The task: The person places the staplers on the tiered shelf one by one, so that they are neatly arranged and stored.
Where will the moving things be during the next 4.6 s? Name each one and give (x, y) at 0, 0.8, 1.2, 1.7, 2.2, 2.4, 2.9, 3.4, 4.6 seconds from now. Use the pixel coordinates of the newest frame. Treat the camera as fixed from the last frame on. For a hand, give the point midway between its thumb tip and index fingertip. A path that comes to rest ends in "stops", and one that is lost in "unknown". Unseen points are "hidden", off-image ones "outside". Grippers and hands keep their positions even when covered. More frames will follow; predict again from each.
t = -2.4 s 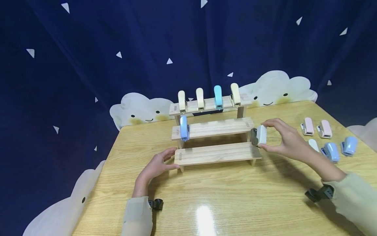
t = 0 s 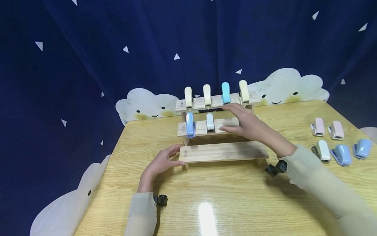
pale mint-white stapler: (322, 151) (322, 151) (322, 151) (322, 150) (318, 140) (311, 132) (279, 120) (244, 119) (229, 121)
right hand: (224, 118) (309, 134) (322, 147) (325, 152) (322, 143) (317, 135) (284, 122) (248, 119) (232, 119)

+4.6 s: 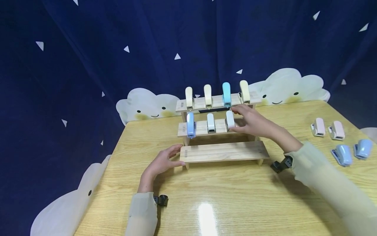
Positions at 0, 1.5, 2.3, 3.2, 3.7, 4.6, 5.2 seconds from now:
small blue stapler: (342, 155) (342, 155) (344, 154) (300, 124) (264, 119) (248, 120) (248, 120)
right hand: (232, 119) (336, 147) (345, 157) (304, 126) (268, 120) (250, 120) (280, 111)

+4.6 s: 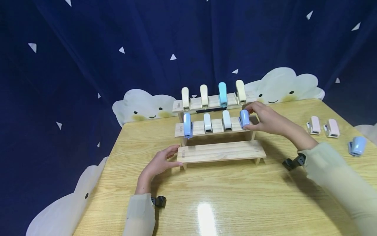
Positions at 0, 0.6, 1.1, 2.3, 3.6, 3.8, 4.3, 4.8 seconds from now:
pink stapler: (314, 125) (314, 125) (314, 125) (310, 125) (226, 127) (212, 137) (197, 150) (194, 151)
right hand: (246, 119) (276, 110) (308, 114) (313, 125) (230, 128) (214, 138) (198, 148) (193, 151)

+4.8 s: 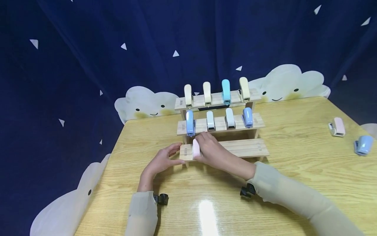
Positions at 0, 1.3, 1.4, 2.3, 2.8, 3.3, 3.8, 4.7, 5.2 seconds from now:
pink stapler: (338, 127) (338, 127) (337, 127) (337, 126) (338, 127) (324, 122) (287, 121) (232, 144) (225, 147)
right hand: (196, 149) (282, 109) (295, 109) (339, 126) (342, 127) (327, 122) (292, 123) (235, 145) (226, 147)

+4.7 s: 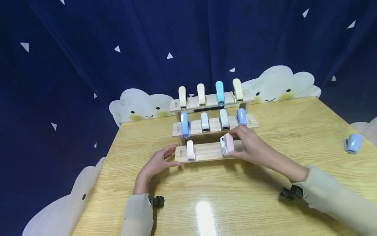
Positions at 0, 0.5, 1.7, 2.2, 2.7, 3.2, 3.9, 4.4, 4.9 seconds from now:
pink stapler: (227, 145) (219, 148) stops
small blue stapler: (353, 144) (353, 144) (353, 144) (353, 144) (355, 142) (355, 142) (313, 131) (274, 134) (250, 143)
right hand: (230, 145) (221, 148) (277, 128) (334, 127) (349, 140) (353, 143) (316, 134) (276, 136) (252, 143)

